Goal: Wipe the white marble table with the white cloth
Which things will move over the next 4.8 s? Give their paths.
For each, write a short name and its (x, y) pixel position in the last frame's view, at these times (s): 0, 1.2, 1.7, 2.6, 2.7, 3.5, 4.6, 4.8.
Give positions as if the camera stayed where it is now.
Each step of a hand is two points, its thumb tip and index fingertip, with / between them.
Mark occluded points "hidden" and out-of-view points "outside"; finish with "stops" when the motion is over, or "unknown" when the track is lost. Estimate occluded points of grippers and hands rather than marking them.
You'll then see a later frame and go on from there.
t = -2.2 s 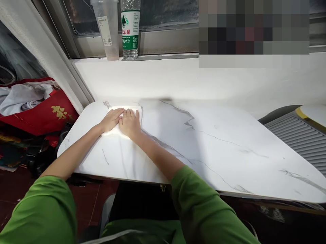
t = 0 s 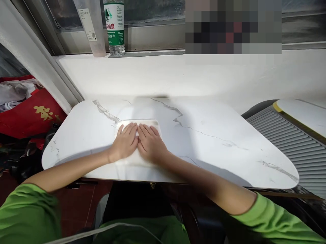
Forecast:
white folded cloth: (138, 142) (171, 156) (162, 112) (191, 152) (208, 158) (190, 107) (168, 145) (168, 125)
left hand: (136, 136)/(140, 127) (171, 151)/(171, 137) (161, 107)/(162, 102) (194, 146)/(190, 132) (209, 154)/(205, 139) (193, 102)/(192, 97) (170, 141)/(170, 129) (166, 121)/(168, 114)
right hand: (139, 139)/(136, 128) (175, 153)/(169, 139) (164, 109)/(162, 103) (196, 148)/(187, 135) (209, 156)/(199, 140) (196, 104)/(188, 99) (175, 142)/(168, 130) (171, 122)/(166, 115)

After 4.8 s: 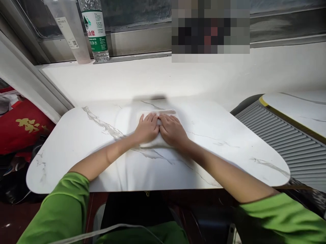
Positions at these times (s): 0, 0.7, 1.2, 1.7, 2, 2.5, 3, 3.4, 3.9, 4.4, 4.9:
white folded cloth: (158, 129) (152, 121) (143, 168) (130, 118) (130, 114) (124, 148) (113, 145) (110, 116) (94, 141) (68, 160) (83, 120)
left hand: (156, 125)/(158, 117) (151, 118)/(153, 111) (140, 165)/(144, 149) (128, 116)/(130, 109) (128, 111)/(130, 105) (122, 145)/(125, 134) (110, 142)/(113, 131) (108, 114)/(113, 107) (91, 140)/(98, 129) (69, 152)/(77, 140) (82, 118)/(86, 111)
right hand: (161, 125)/(156, 119) (155, 118)/(152, 112) (144, 165)/(141, 149) (130, 117)/(130, 111) (130, 111)/(130, 106) (124, 147)/(124, 133) (113, 142)/(113, 131) (110, 113)/(110, 109) (92, 141)/(96, 129) (68, 154)/(74, 139) (82, 118)/(83, 113)

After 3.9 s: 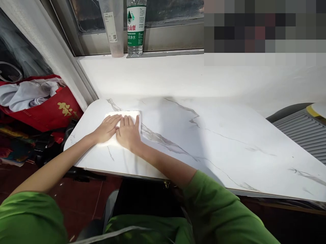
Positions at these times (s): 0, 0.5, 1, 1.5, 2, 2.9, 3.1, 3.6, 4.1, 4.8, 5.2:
white folded cloth: (119, 129) (97, 142) (107, 109) (120, 123) (146, 137) (156, 124) (171, 151) (187, 129) (182, 108) (243, 159) (223, 120)
left hand: (117, 127)/(122, 118) (98, 135)/(104, 125) (106, 107)/(110, 101) (118, 121)/(121, 113) (145, 134)/(147, 123) (156, 120)/(157, 111) (173, 146)/(172, 133) (188, 126)/(188, 115) (183, 106)/(182, 100) (254, 159)/(242, 140) (228, 115)/(224, 106)
right hand: (118, 128)/(121, 118) (98, 137)/(102, 124) (107, 107)/(108, 102) (120, 122)/(120, 113) (148, 136)/(145, 124) (159, 121)/(156, 112) (175, 148)/(168, 133) (192, 126)/(187, 114) (186, 106)/(182, 99) (253, 158)/(239, 139) (227, 117)/(221, 106)

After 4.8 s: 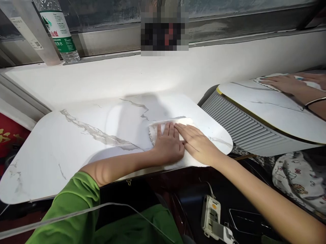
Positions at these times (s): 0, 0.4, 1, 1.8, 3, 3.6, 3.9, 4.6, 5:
white folded cloth: (178, 143) (165, 112) (157, 109) (139, 138) (124, 152) (112, 122) (109, 110) (101, 154) (95, 146)
left hand: (182, 141)/(175, 127) (166, 108)/(164, 101) (157, 106)/(156, 100) (138, 135)/(139, 124) (122, 147)/(125, 135) (109, 120)/(113, 113) (108, 109)/(111, 104) (98, 150)/(102, 138) (90, 143)/(94, 132)
right hand: (183, 140)/(174, 127) (167, 109)/(163, 101) (159, 107)/(155, 100) (142, 135)/(136, 123) (124, 148)/(122, 135) (112, 120)/(112, 111) (109, 109)/(110, 103) (99, 151)/(100, 136) (94, 143)/(93, 131)

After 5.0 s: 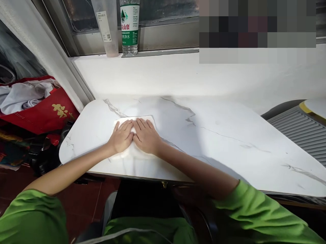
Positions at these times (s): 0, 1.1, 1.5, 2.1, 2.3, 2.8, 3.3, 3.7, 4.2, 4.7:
white folded cloth: (134, 137) (112, 135) (95, 146) (106, 109) (107, 108) (130, 133) (150, 142) (152, 111) (155, 116) (185, 158)
left hand: (131, 132)/(135, 123) (111, 131)/(117, 123) (95, 137)/(102, 128) (106, 106)/(112, 103) (107, 105)/(112, 101) (128, 129)/(131, 121) (147, 136)/(149, 127) (150, 107)/(153, 102) (153, 112)/(155, 106) (187, 155)/(183, 138)
right hand: (135, 133)/(134, 122) (111, 133)/(116, 121) (95, 140)/(100, 126) (107, 107)/(109, 101) (108, 106)/(111, 99) (131, 131)/(130, 120) (151, 138)/(147, 126) (153, 108)/(151, 101) (157, 114)/(152, 106) (189, 155)/(180, 135)

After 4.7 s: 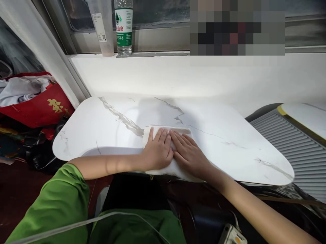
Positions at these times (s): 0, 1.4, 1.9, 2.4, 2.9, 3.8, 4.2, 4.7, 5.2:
white folded cloth: (170, 152) (191, 148) (206, 132) (195, 108) (188, 129) (165, 105) (164, 111) (148, 148) (140, 114)
left hand: (171, 149)/(170, 134) (196, 145)/(192, 132) (214, 127)/(210, 117) (198, 102)/(197, 97) (190, 125)/(191, 118) (164, 101)/(166, 97) (163, 109)/(165, 103) (148, 144)/(152, 131) (138, 110)/(141, 104)
right hand: (173, 149)/(167, 132) (199, 145)/(190, 132) (216, 129)/(206, 119) (201, 103)/(195, 97) (194, 127)/(191, 117) (168, 102)/(166, 97) (166, 109)/(165, 103) (151, 146)/(149, 132) (143, 110)/(142, 104)

